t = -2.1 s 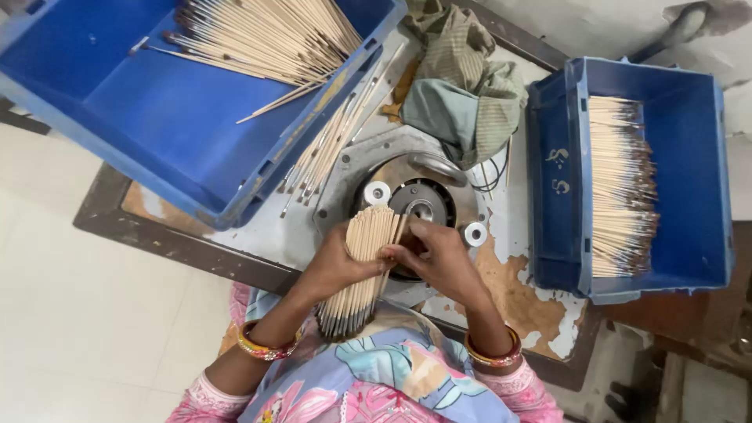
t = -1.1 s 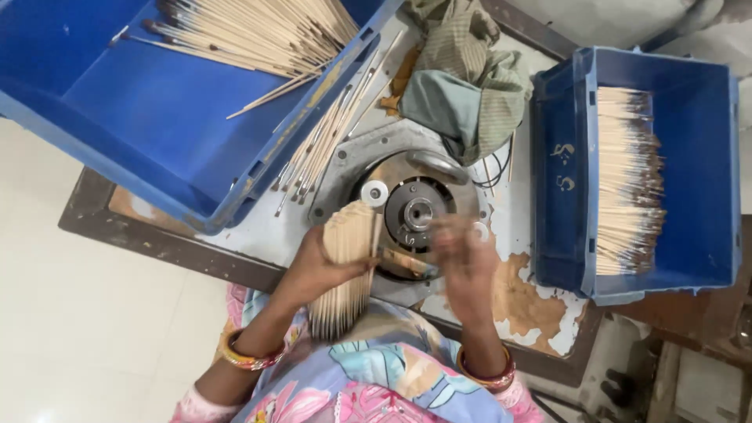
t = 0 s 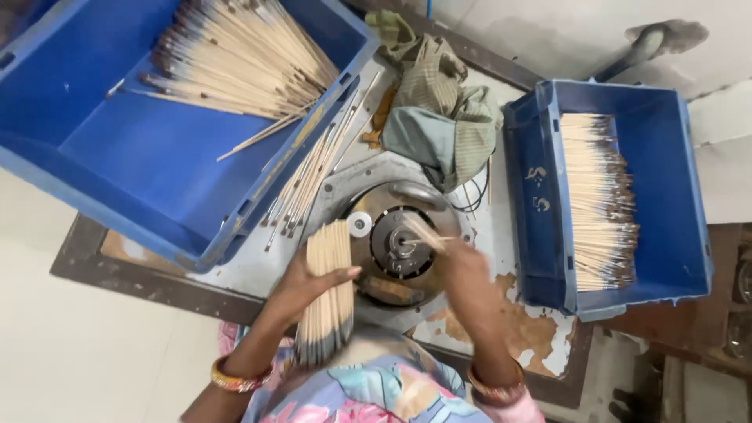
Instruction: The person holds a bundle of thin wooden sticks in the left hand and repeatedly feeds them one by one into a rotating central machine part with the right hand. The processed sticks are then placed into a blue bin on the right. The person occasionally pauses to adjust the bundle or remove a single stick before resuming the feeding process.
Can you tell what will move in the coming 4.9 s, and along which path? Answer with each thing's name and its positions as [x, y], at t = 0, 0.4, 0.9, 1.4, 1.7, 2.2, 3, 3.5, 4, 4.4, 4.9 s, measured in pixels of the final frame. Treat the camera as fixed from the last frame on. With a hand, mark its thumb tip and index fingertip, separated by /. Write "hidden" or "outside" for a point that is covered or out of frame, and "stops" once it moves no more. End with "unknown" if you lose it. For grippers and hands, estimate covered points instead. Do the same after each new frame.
smaller bundle of thin wooden brush sticks: [432, 239] [447, 237] [416, 240] [424, 270] [409, 239] [456, 260] [454, 237] [397, 258] [405, 235] [380, 280] [404, 239]
left hand: [355, 273]/[341, 241] [345, 285]/[333, 262] [336, 275]/[331, 261] [364, 287]/[354, 252] [328, 278]/[325, 263] [356, 286]/[354, 256] [361, 270]/[353, 254] [356, 288]/[348, 265] [332, 278]/[329, 261] [371, 300]/[378, 269] [333, 283]/[329, 265]
right hand: [442, 249]/[441, 241] [415, 249]/[407, 242] [423, 245]/[424, 230] [429, 283]/[422, 272] [420, 251]/[419, 231] [425, 269]/[429, 260] [437, 268]/[437, 253] [394, 268]/[391, 253] [416, 249]/[418, 230] [394, 292]/[395, 276] [415, 249]/[409, 231]

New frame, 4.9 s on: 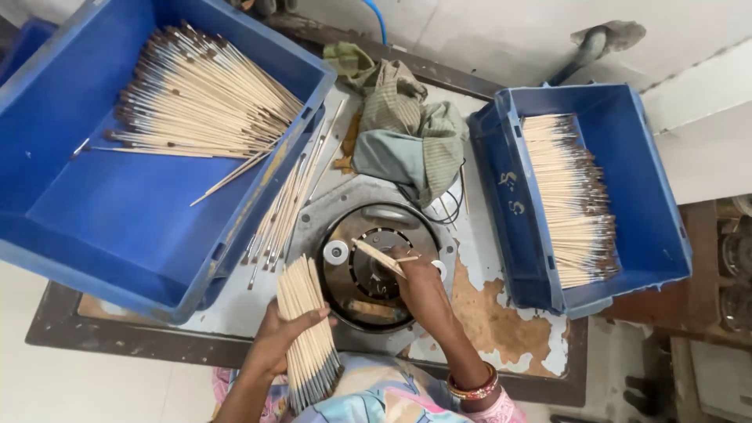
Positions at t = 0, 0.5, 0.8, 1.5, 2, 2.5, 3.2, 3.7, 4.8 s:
large bundle of thin wooden brush sticks: [308, 331] [321, 322] [301, 336] [308, 331] [315, 314] [319, 325] [313, 328] [304, 326] [316, 331]
smaller bundle of thin wooden brush sticks: [387, 261] [394, 254] [389, 262] [389, 263] [406, 248] [371, 285] [390, 269] [389, 263] [371, 288]
left hand: [322, 313]/[318, 295] [341, 306]/[324, 277] [316, 320]/[312, 303] [318, 313]/[311, 296] [338, 296]/[326, 278] [348, 318]/[336, 283] [332, 320]/[330, 299] [321, 309]/[316, 294] [340, 320]/[328, 286]
right hand: [399, 269]/[391, 252] [417, 268]/[417, 259] [396, 272]/[392, 260] [399, 267]/[394, 252] [419, 279]/[411, 260] [373, 296]/[371, 281] [389, 282]/[384, 264] [406, 272]/[398, 246] [374, 301]/[369, 275]

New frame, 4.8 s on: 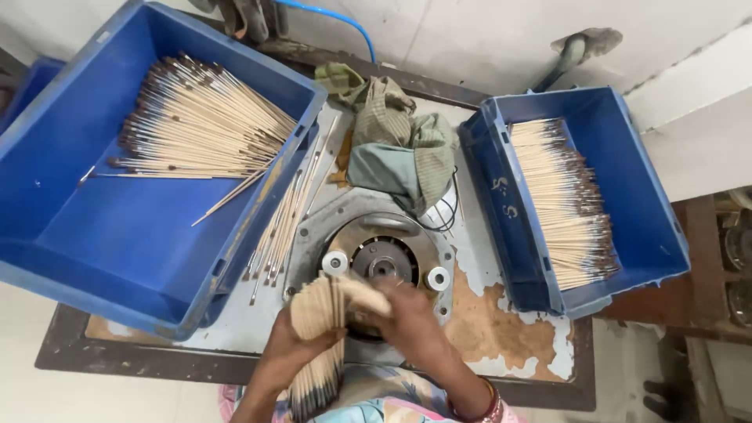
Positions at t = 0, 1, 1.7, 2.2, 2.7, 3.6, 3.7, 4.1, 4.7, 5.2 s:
large bundle of thin wooden brush sticks: [317, 343] [318, 333] [320, 342] [302, 351] [311, 345] [306, 346] [304, 347] [318, 339] [313, 341] [305, 343]
smaller bundle of thin wooden brush sticks: [369, 297] [425, 276] [381, 303] [387, 276] [389, 275] [390, 275] [387, 276] [393, 299] [378, 294] [389, 279]
left hand: [341, 331]/[328, 298] [343, 317]/[333, 303] [347, 338]/[350, 310] [319, 331]/[300, 319] [321, 315]/[317, 303] [315, 321]/[314, 313] [317, 329]/[315, 317] [346, 333]/[344, 321] [338, 333]/[332, 307] [318, 322]/[316, 313]
right hand: [372, 310]/[366, 284] [407, 294]/[404, 277] [388, 321]/[381, 308] [392, 288]/[384, 267] [408, 287]/[400, 259] [400, 285]/[396, 257] [397, 286]/[391, 260] [397, 312]/[393, 299] [366, 303]/[371, 285] [401, 285]/[394, 264]

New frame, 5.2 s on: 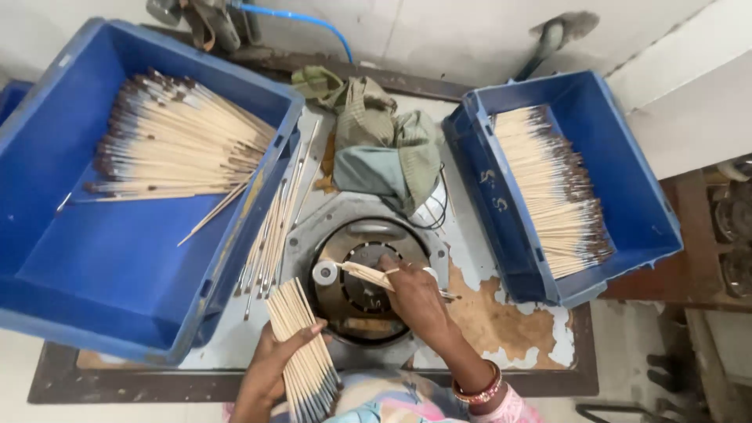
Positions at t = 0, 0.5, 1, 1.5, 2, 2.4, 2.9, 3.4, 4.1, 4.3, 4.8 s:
large bundle of thin wooden brush sticks: [302, 350] [308, 341] [305, 351] [307, 356] [319, 346] [304, 346] [308, 350] [295, 357] [298, 350] [297, 353] [306, 343]
smaller bundle of thin wooden brush sticks: [381, 280] [400, 297] [379, 282] [384, 283] [353, 327] [386, 275] [347, 327] [378, 278] [380, 278] [375, 275] [385, 276]
left hand: [313, 329]/[311, 318] [336, 327]/[329, 316] [317, 336]/[314, 321] [309, 325]/[312, 321] [349, 346]/[348, 316] [316, 323]/[312, 312] [337, 342]/[324, 313] [302, 340]/[300, 327] [300, 324]/[304, 314] [310, 334]/[307, 324] [316, 318]/[309, 308]
right hand: [393, 284]/[385, 264] [386, 306]/[382, 289] [380, 293]/[370, 271] [398, 288]/[388, 263] [356, 342]/[354, 323] [405, 284]/[396, 263] [354, 325]/[355, 299] [385, 285]/[380, 261] [392, 282]/[384, 255] [382, 286]/[376, 266] [401, 280]/[394, 259]

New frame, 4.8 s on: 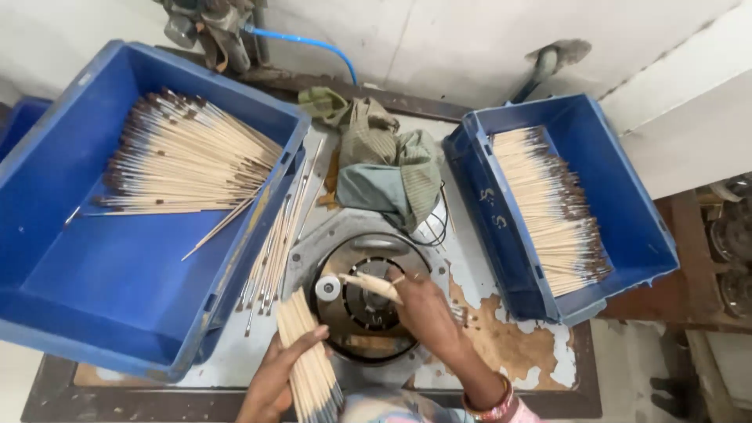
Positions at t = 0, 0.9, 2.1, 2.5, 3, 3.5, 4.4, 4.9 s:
large bundle of thin wooden brush sticks: [308, 358] [303, 360] [316, 357] [308, 360] [318, 357] [303, 367] [313, 369] [341, 354]
smaller bundle of thin wooden brush sticks: [388, 290] [386, 292] [353, 337] [387, 293] [380, 319] [381, 295] [391, 293] [410, 301]
left hand: [319, 333]/[311, 323] [311, 340]/[312, 331] [343, 357]/[339, 324] [315, 341]/[306, 330] [345, 356]/[345, 336] [322, 357]/[312, 339] [334, 355]/[323, 338] [362, 345]/[355, 327]
right hand: [404, 294]/[397, 273] [394, 300]/[386, 271] [356, 343]/[357, 323] [393, 296]/[387, 269] [375, 334]/[384, 318] [386, 304]/[380, 281] [390, 302]/[391, 276] [381, 303]/[382, 302]

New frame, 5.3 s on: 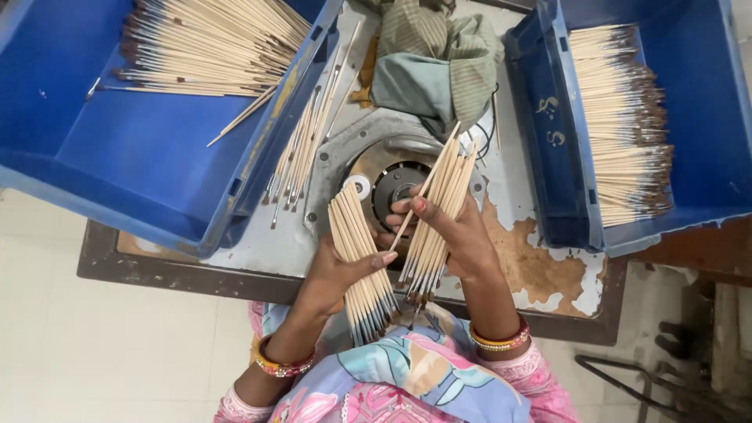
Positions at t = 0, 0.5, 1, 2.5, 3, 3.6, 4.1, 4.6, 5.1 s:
large bundle of thin wooden brush sticks: [361, 263] [349, 263] [295, 240] [168, 161] stops
smaller bundle of thin wooden brush sticks: [437, 221] [439, 219] [446, 213] [410, 269] [409, 269] [411, 266] [404, 268] [401, 270] [407, 274]
single thin wooden brush stick: [422, 194] [391, 189] [327, 154] stops
left hand: [387, 259]/[376, 238] [370, 258]/[358, 233] [312, 228]/[301, 211] [425, 286]/[431, 272] [405, 300]/[412, 287] [414, 299]/[414, 280] [414, 299]/[412, 281] [415, 305]/[405, 277] [400, 301]/[403, 282]
right hand: [420, 204]/[417, 191] [427, 199]/[423, 186] [433, 190]/[430, 180] [393, 261]/[380, 245] [416, 280]/[412, 268] [409, 280]/[411, 267] [411, 281]/[411, 267] [418, 280]/[414, 262] [415, 280]/[411, 260]

